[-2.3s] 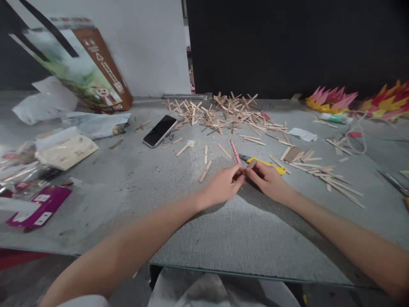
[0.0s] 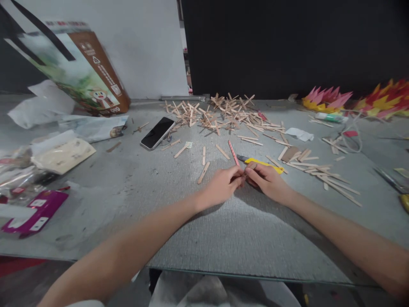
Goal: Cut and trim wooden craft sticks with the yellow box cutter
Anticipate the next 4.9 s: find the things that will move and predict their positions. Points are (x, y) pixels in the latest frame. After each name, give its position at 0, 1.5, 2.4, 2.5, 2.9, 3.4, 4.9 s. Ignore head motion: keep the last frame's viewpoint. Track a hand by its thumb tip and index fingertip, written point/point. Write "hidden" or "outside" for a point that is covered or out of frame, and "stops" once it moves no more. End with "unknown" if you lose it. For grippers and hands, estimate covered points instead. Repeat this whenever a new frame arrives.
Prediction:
yellow box cutter: (261, 164) (253, 162) (253, 173) (253, 173) (248, 170) (249, 165) (251, 164)
short wooden craft stick: (247, 170) (226, 163) (226, 162) (226, 162) (226, 161) (225, 161) (226, 156)
left hand: (246, 178)/(246, 181) (237, 162)/(231, 163) (234, 164)/(230, 162) (234, 164)/(229, 162) (235, 164)/(229, 162) (237, 163)/(231, 162) (234, 159)/(229, 153)
right hand: (245, 169)/(249, 181) (250, 168)/(247, 157) (252, 165)/(245, 157) (252, 165)/(245, 157) (246, 174)/(240, 160) (248, 170)/(240, 158) (248, 169)/(242, 156)

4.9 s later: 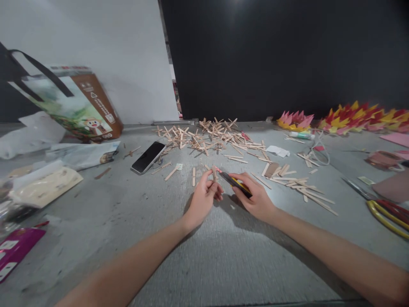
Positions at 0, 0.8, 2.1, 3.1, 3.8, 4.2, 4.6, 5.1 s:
yellow box cutter: (237, 183) (237, 185) (237, 185) (239, 185) (249, 203) (251, 202) (254, 201) (246, 203)
short wooden craft stick: (214, 177) (213, 181) (214, 181) (219, 188) (225, 203) (227, 200) stops
left hand: (221, 180)/(217, 174) (219, 182)/(223, 179) (221, 179)/(222, 185) (226, 192)/(224, 175) (233, 212)/(228, 190) (235, 206)/(228, 189) (234, 206)/(227, 188) (234, 208)/(227, 196)
right hand: (235, 188)/(227, 177) (235, 189)/(229, 178) (235, 190)/(228, 179) (236, 188)/(229, 176) (247, 208)/(236, 199) (248, 208)/(237, 195) (251, 207)/(239, 191) (243, 206)/(230, 196)

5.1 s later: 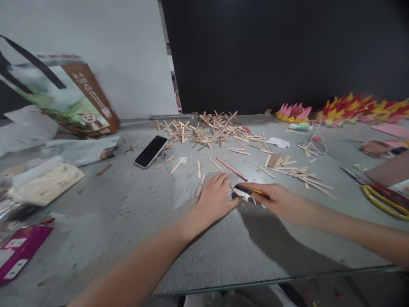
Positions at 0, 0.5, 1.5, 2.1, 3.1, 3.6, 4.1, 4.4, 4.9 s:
yellow box cutter: (252, 191) (253, 192) (252, 193) (239, 189) (245, 186) (239, 181) (242, 182) (243, 183) (247, 182)
short wooden craft stick: (232, 188) (233, 188) (232, 188) (231, 186) (229, 184) (223, 181) (223, 169) stops
left hand: (240, 196)/(233, 186) (240, 197)/(232, 187) (239, 196)/(232, 188) (241, 197)/(233, 185) (240, 195)/(234, 185) (234, 187)/(225, 164) (225, 177)/(225, 168) (230, 176)/(226, 168) (233, 177)/(225, 168)
right hand: (251, 194)/(237, 186) (251, 197)/(237, 187) (251, 198)/(235, 189) (257, 201)/(240, 194) (243, 193)/(240, 190) (245, 190)/(230, 186) (238, 186)/(227, 174) (239, 186)/(229, 176) (240, 182)/(232, 174)

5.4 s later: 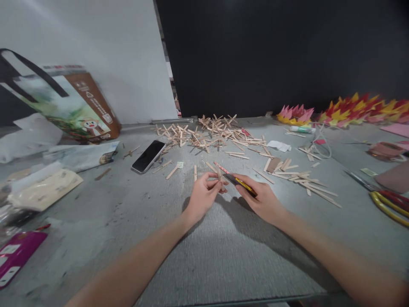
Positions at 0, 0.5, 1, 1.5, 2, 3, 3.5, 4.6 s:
yellow box cutter: (242, 184) (240, 187) (238, 191) (235, 192) (236, 191) (243, 189) (243, 188) (236, 192)
left hand: (226, 180)/(220, 179) (225, 180)/(219, 180) (224, 182)/(223, 177) (222, 183)/(222, 178) (223, 184)/(223, 179) (229, 183)/(223, 178) (231, 184)/(223, 178) (228, 195)/(226, 184)
right hand: (237, 187)/(230, 178) (236, 189)/(227, 180) (234, 192)/(226, 182) (235, 194)/(227, 182) (235, 194)/(226, 186) (235, 190)/(226, 185) (235, 189)/(228, 188) (235, 191)/(225, 182)

